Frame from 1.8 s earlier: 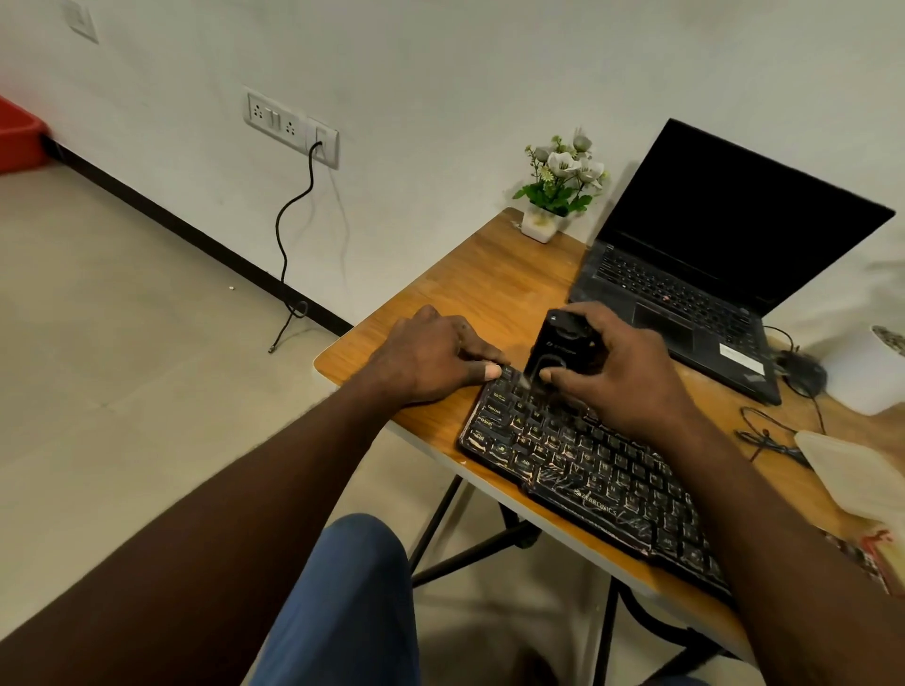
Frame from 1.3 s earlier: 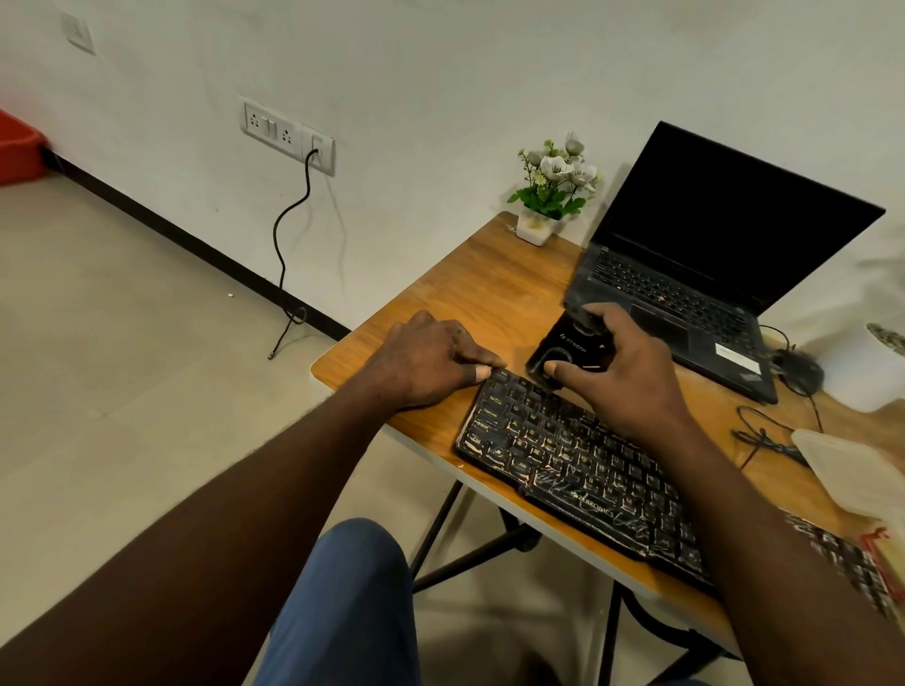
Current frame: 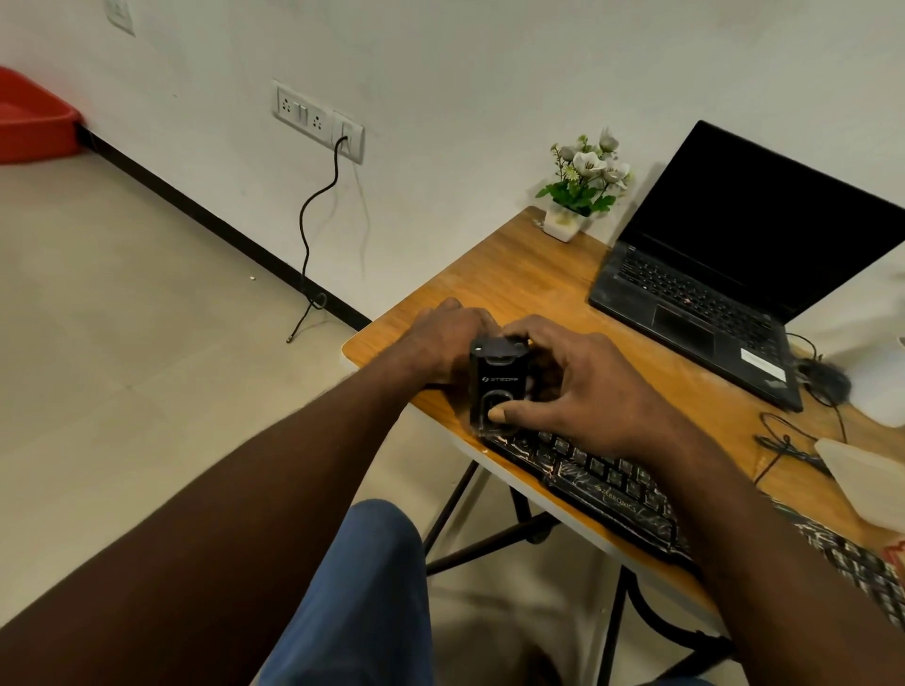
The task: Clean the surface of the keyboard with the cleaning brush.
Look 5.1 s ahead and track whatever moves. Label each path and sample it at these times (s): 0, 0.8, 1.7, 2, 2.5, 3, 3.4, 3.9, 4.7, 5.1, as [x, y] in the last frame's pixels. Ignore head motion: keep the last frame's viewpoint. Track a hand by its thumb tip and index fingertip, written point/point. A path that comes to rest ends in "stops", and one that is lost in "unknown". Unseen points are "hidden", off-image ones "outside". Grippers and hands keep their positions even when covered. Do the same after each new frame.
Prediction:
black cleaning brush: [499, 383] [514, 366] [521, 351] [482, 389] [487, 381] [512, 381] [581, 439] [589, 444] [567, 465] [566, 391]
black external keyboard: [670, 501] [670, 501] [670, 501] [670, 501] [670, 501] [670, 501] [670, 501] [670, 501] [682, 511] [683, 514]
left hand: [498, 364]/[496, 347] [493, 362]/[497, 351] [500, 346]/[506, 330] [498, 357]/[500, 328] [501, 350]/[497, 320] [513, 363]/[498, 332] [537, 360]/[520, 336] [533, 365]/[517, 345] [521, 372]/[520, 345] [520, 371]/[522, 348]
right hand: [498, 410]/[496, 337] [504, 395]/[504, 334] [525, 377]/[520, 322] [490, 407]/[459, 353] [498, 397]/[471, 352] [519, 407]/[488, 349] [565, 474]/[555, 386] [565, 473]/[583, 401] [551, 487]/[561, 425] [550, 415]/[574, 353]

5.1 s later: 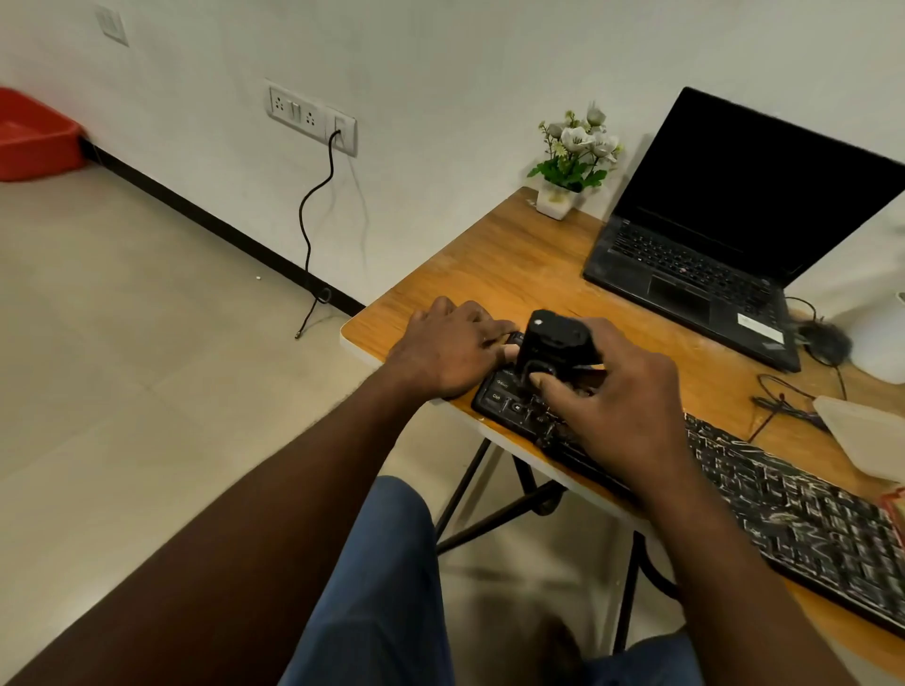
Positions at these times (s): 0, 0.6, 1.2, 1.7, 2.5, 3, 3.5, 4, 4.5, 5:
black cleaning brush: [553, 354] [524, 361] [532, 350] [541, 325] [568, 327] [560, 338] [556, 343] [561, 348] [597, 324] [597, 328]
black external keyboard: [673, 467] [664, 457] [652, 443] [647, 424] [650, 429] [654, 433] stops
left hand: [512, 341]/[514, 321] [501, 355]/[495, 323] [500, 332]/[495, 322] [505, 319]/[505, 306] [514, 313]/[523, 303] [508, 316]/[515, 310] [510, 314]/[518, 307] [506, 314]/[519, 302] stops
right hand: [538, 377]/[559, 317] [520, 387]/[519, 320] [531, 374]/[526, 320] [534, 353]/[536, 311] [554, 354]/[570, 320] [549, 363]/[556, 317] [550, 362]/[556, 311] [560, 365]/[561, 317] [583, 348]/[599, 317] [580, 351]/[596, 315]

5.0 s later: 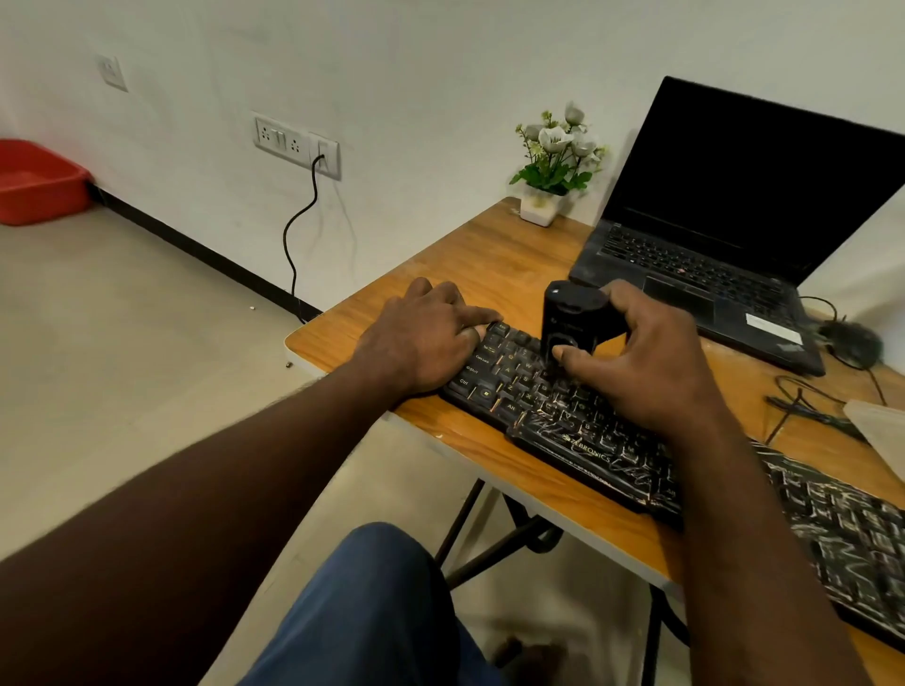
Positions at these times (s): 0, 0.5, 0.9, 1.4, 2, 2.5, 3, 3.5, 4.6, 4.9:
black cleaning brush: [574, 327] [578, 327] [575, 317] [512, 311] [544, 323] [562, 354] [544, 352] [526, 346] [560, 404] [603, 380]
right hand: [557, 354]/[572, 312] [559, 358]/[578, 319] [557, 343]/[574, 301] [499, 338]/[518, 296] [530, 350]/[551, 315] [552, 384]/[562, 343] [529, 382]/[549, 348] [516, 372]/[521, 330] [545, 441]/[558, 396] [592, 417]/[598, 365]

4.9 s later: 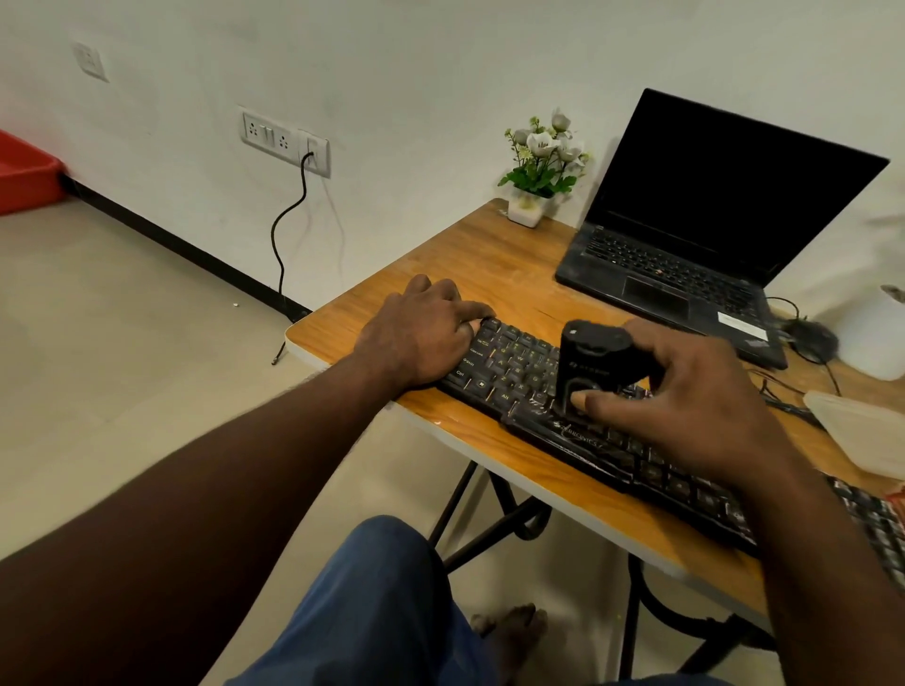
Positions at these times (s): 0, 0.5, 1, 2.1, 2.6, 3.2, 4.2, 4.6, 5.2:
black cleaning brush: [591, 368] [553, 356] [590, 320] [571, 314] [558, 318] [580, 304] [561, 301] [534, 314] [549, 291]
right hand: [581, 401]/[586, 354] [545, 382]/[547, 333] [571, 341]/[587, 304] [567, 327]/[580, 251] [552, 334]/[561, 259] [570, 320]/[593, 248] [550, 321]/[569, 242] [532, 334]/[539, 256] [538, 307]/[558, 233]

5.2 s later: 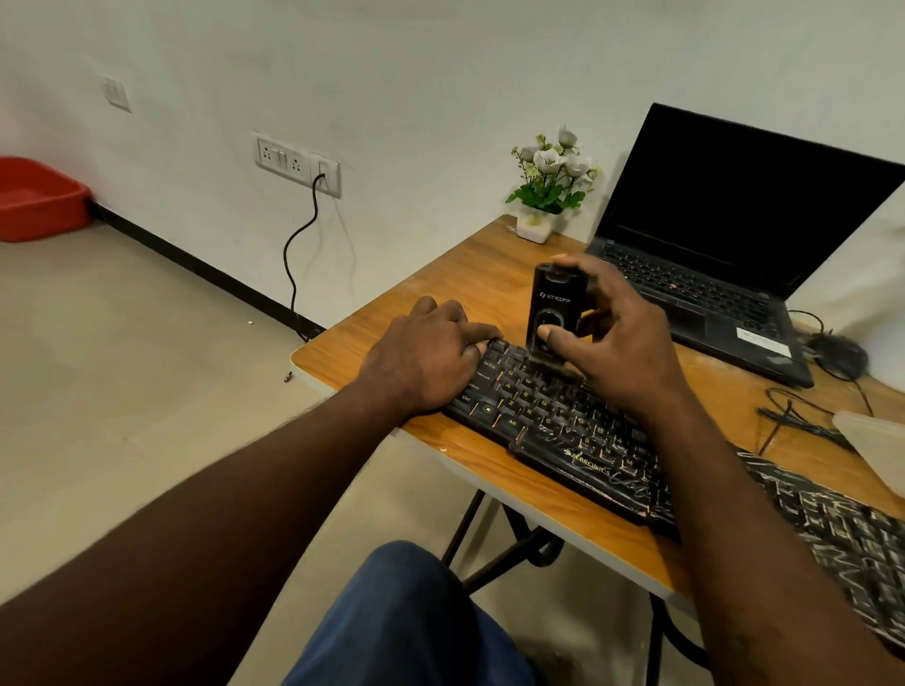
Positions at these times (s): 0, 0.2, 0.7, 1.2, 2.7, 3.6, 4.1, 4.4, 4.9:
black cleaning brush: [556, 313] [526, 323] [524, 324] [510, 318] [541, 334] [555, 347] [553, 357] [536, 373] [513, 376]
left hand: [479, 336]/[497, 319] [480, 335]/[496, 318] [480, 336]/[495, 319] [480, 336]/[488, 323] [477, 337]/[495, 321] [476, 337]/[497, 320] [477, 336]/[496, 320] [477, 338]/[494, 323] [477, 337]/[478, 337]
right hand: [546, 329]/[564, 253] [518, 341]/[523, 265] [518, 342]/[520, 267] [505, 338]/[510, 262] [531, 349]/[540, 274] [549, 364]/[557, 285] [549, 378]/[556, 300] [538, 385]/[540, 308] [514, 390]/[513, 313]

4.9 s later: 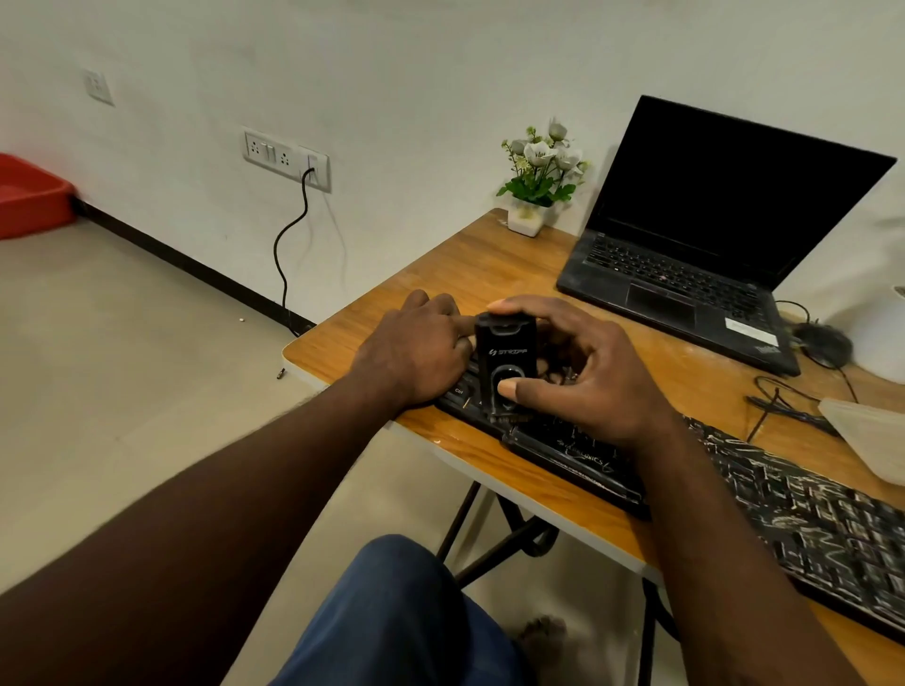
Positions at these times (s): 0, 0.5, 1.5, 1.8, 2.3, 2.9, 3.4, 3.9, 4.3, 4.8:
black cleaning brush: [506, 365] [536, 368] [514, 364] [594, 336] [564, 329] [625, 347] [590, 331] [635, 361] [576, 342] [604, 347]
left hand: [470, 329]/[471, 328] [469, 328]/[488, 311] [473, 337]/[480, 321] [472, 328]/[495, 311] [473, 328]/[496, 313] stops
right hand: [507, 379]/[505, 302] [533, 388]/[537, 304] [512, 381]/[519, 294] [587, 346]/[611, 280] [561, 349]/[573, 302] [613, 375]/[626, 321] [582, 353]/[596, 310] [624, 390]/[638, 343] [559, 368]/[585, 328] [585, 374]/[619, 337]

